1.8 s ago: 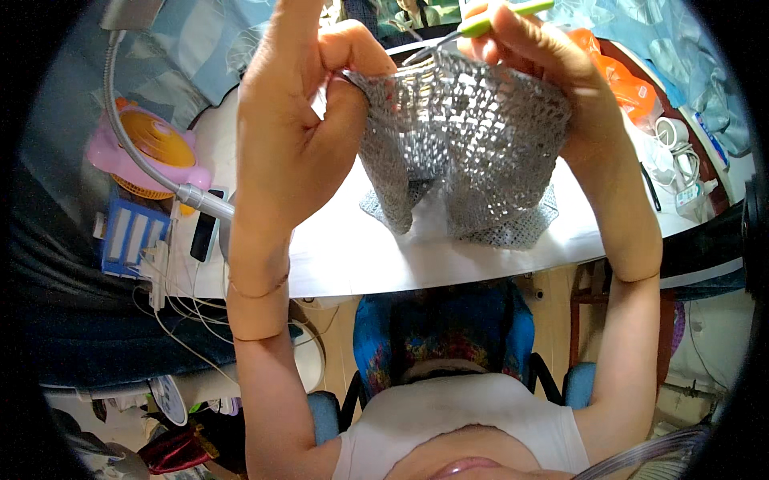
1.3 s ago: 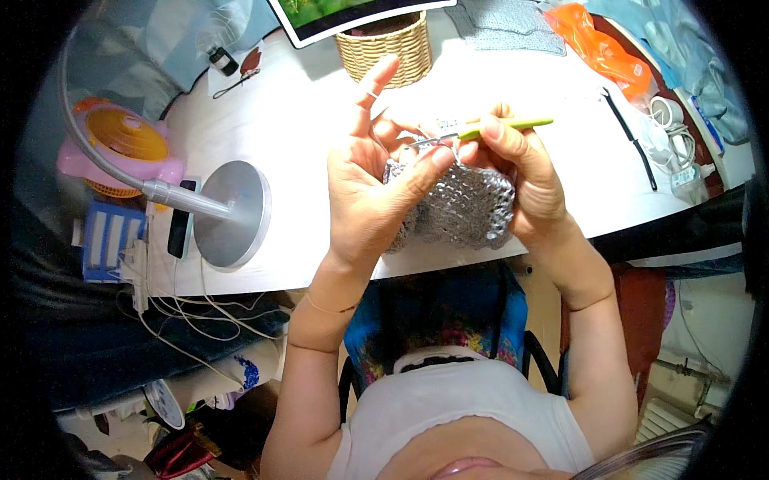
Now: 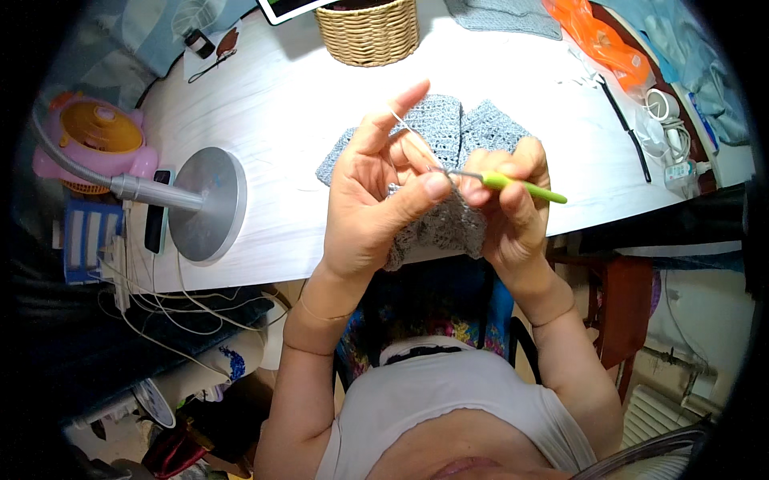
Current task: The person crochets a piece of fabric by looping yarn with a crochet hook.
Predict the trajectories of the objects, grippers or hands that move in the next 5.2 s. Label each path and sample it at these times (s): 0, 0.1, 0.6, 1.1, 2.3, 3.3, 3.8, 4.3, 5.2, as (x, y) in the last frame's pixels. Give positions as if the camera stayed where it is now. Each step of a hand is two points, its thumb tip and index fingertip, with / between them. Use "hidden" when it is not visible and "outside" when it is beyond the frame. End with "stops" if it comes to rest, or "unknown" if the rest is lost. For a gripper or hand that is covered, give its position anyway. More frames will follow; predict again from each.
green-handled crochet hook: (501, 182) (491, 162) (473, 158) (404, 59) (465, 120) outside (439, 124) (472, 139) (547, 81)
gray crocheted fabric with yarn: (435, 180) (435, 180) (444, 179) (438, 160) (408, 178) (455, 135) (401, 162) (428, 154) (444, 149)
left hand: (446, 177)/(409, 86) (454, 175)/(398, 76) (386, 127)/(348, 60) (297, 96)/(273, 51) (312, 127)/(337, 73) (97, 200)/(123, 237) (238, 234)/(335, 238) (217, 208)/(307, 236) (352, 113)/(362, 15)
right hand: (518, 192)/(510, 173) (512, 171)/(501, 158) (469, 209)/(444, 171) (576, 108)/(580, 102) (466, 116)/(456, 130) outside (412, 157)/(417, 149) (461, 159)/(456, 157) (581, 81)/(530, 68)

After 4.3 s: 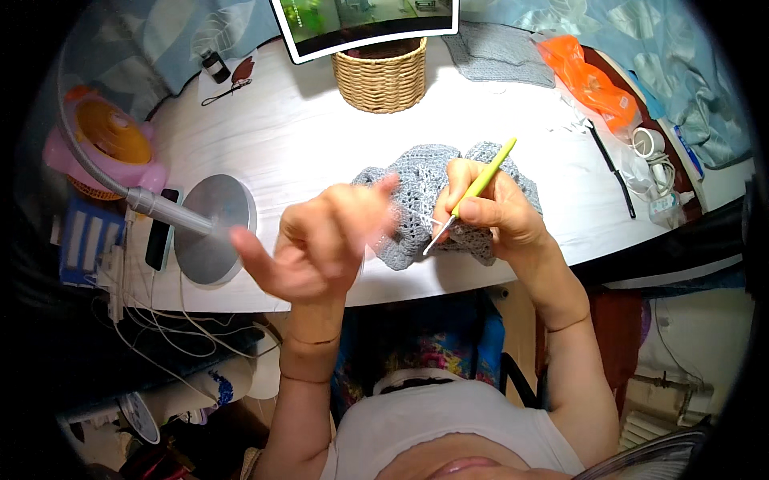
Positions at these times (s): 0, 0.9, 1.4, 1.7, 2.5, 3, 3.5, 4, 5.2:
green-handled crochet hook: (473, 192) (538, 152) (478, 172) (475, 184) (477, 203) (487, 208) (496, 200) (512, 214) (488, 190)
gray crocheted fabric with yarn: (435, 204) (455, 206) (436, 219) (434, 222) stops
left hand: (251, 239)/(329, 271) (377, 167)/(400, 90) (367, 198)/(393, 118) (386, 209)/(394, 144) (427, 224)/(384, 137) (422, 223)/(377, 154) (433, 233)/(393, 158) (437, 230)/(407, 161) (436, 229)/(410, 162)
right hand: (464, 210)/(458, 207) (564, 154)/(525, 138) (476, 177)/(462, 168) (458, 191)/(454, 183) (456, 209)/(462, 192) (490, 219)/(494, 203) (504, 205)/(489, 195) (518, 218)/(505, 200) (499, 177)/(484, 182)

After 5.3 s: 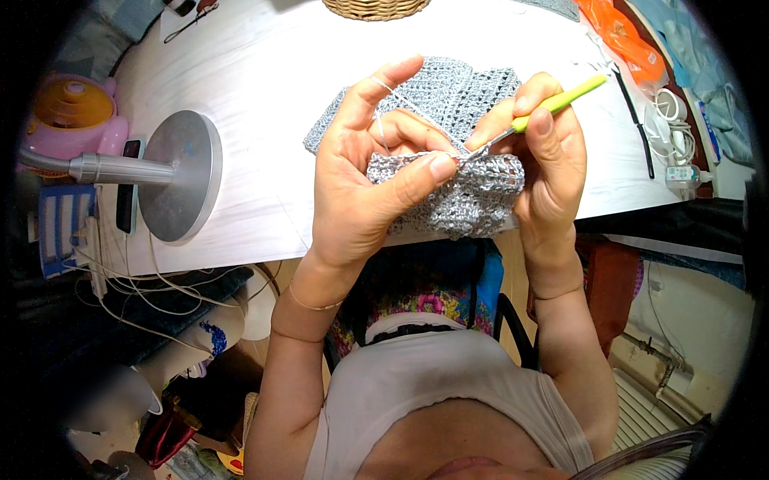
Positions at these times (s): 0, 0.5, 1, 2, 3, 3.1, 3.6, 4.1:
green-handled crochet hook: (532, 118) (555, 136) (559, 183) (518, 135) (525, 184) (522, 186) (492, 148) (478, 156)
gray crocheted fabric with yarn: (442, 154) (446, 154) (446, 160) (454, 157) (457, 161) (455, 161) (449, 158) (458, 150)
left hand: (453, 162)/(414, 69) (447, 156)/(397, 63) (440, 158)/(379, 69) (445, 150)/(385, 56) (430, 159)/(430, 73) (429, 159)/(433, 77) (454, 148)/(400, 60) (442, 162)/(397, 90)
right hand: (548, 105)/(523, 106) (544, 142)/(537, 121) (510, 175)/(535, 148) (534, 133)/(509, 127) (521, 203)/(543, 185) (523, 206)/(538, 183) (507, 144)/(507, 143) (501, 154)/(482, 149)

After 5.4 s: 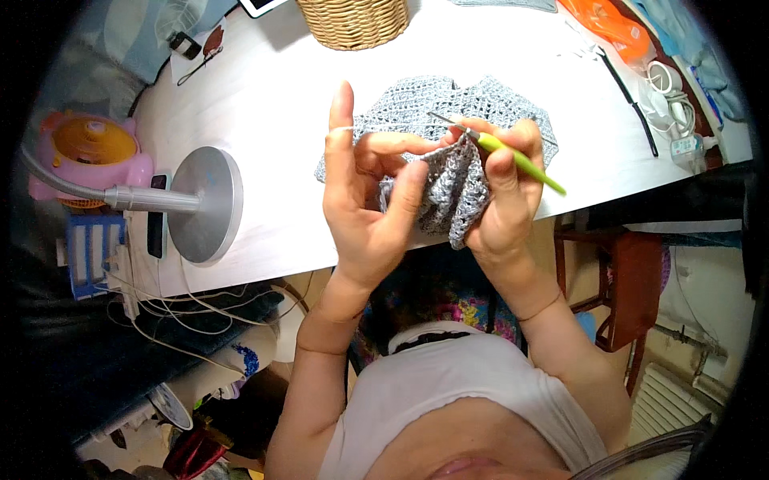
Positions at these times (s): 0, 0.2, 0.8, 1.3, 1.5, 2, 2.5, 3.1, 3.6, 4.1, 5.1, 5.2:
green-handled crochet hook: (493, 144) (496, 139) (504, 143) (516, 155) (492, 190) (530, 183) (524, 155) (541, 203) (463, 153) (468, 160) (478, 175) (478, 177)
gray crocheted fabric with yarn: (442, 162) (452, 163) (446, 180) (425, 179) (430, 170) (471, 180) (483, 169) (490, 181) (415, 163) (403, 139) (417, 184) (418, 185)
left hand: (421, 163)/(338, 91) (403, 153)/(346, 78) (436, 183)/(359, 75) (393, 176)/(334, 87) (404, 175)/(341, 89) (426, 162)/(354, 89) (469, 172)/(424, 106) (464, 186)/(413, 92) (405, 168)/(388, 103) (412, 168)/(396, 128) (407, 183)/(412, 114) (406, 185)/(412, 112)
right hand: (507, 161)/(500, 140) (522, 136)/(500, 129) (518, 140)/(496, 137) (488, 170)/(482, 142) (452, 195)/(475, 169) (510, 186)/(510, 165) (536, 153)/(518, 154) (535, 212)/(542, 192) (485, 155)/(473, 147) (457, 163)/(448, 162) (498, 183)/(490, 170) (495, 187)/(491, 171)

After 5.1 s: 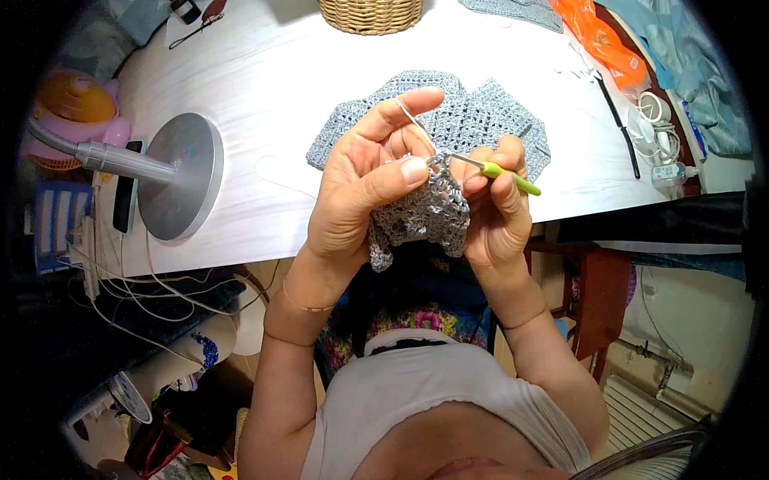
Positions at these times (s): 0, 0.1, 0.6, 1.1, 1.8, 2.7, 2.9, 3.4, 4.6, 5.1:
green-handled crochet hook: (490, 169) (490, 170) (494, 181) (491, 160) outside (465, 115) (466, 122) (474, 127) (485, 137) (466, 121)
gray crocheted fabric with yarn: (429, 170) (429, 172) (427, 171) (436, 165) (454, 94) (435, 164) (428, 157) (424, 147) (421, 151) (423, 153)
left hand: (425, 165)/(431, 99) (424, 168)/(429, 98) (411, 167)/(443, 100) (437, 162)/(424, 83) (366, 51)/outside (414, 145)/(359, 61) (407, 148)/(354, 68) (395, 147)/(355, 75) (404, 152)/(360, 78) (405, 152)/(367, 81)
right hand: (511, 179)/(501, 166) (508, 182)/(502, 167) (511, 199)/(506, 176) (506, 169)/(497, 152) outside (478, 107)/(458, 107) (475, 117)/(458, 115) (499, 121)/(474, 122) (496, 140)/(480, 125) (494, 102)/(465, 111)

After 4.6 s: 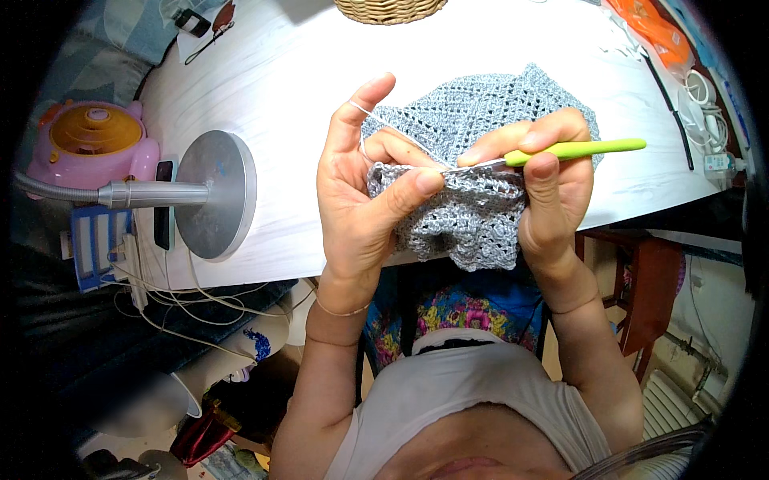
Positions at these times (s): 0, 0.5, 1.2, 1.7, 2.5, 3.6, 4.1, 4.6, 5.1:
green-handled crochet hook: (538, 155) (515, 132) (530, 139) (551, 181) (545, 242) (520, 155) (511, 169) (547, 219) (525, 176)
gray crocheted fabric with yarn: (464, 173) (467, 173) (460, 174) (472, 178) (481, 209) (482, 195) (485, 197) (478, 206) (474, 195)
left hand: (445, 175)/(385, 84) (445, 174)/(395, 86) (439, 171)/(387, 89) (434, 162)/(360, 89) (440, 203)/(343, 113) (459, 189)/(375, 89) (459, 187)/(359, 117) (426, 212)/(431, 97) (457, 197)/(434, 98)
right hand: (552, 162)/(532, 137) (547, 109)/(512, 118) (551, 131)/(520, 124) (522, 190)/(531, 157) (491, 238)/(524, 218) (560, 146)/(519, 142) (533, 174)/(515, 164) (551, 249)/(559, 211) (543, 181)/(531, 168)

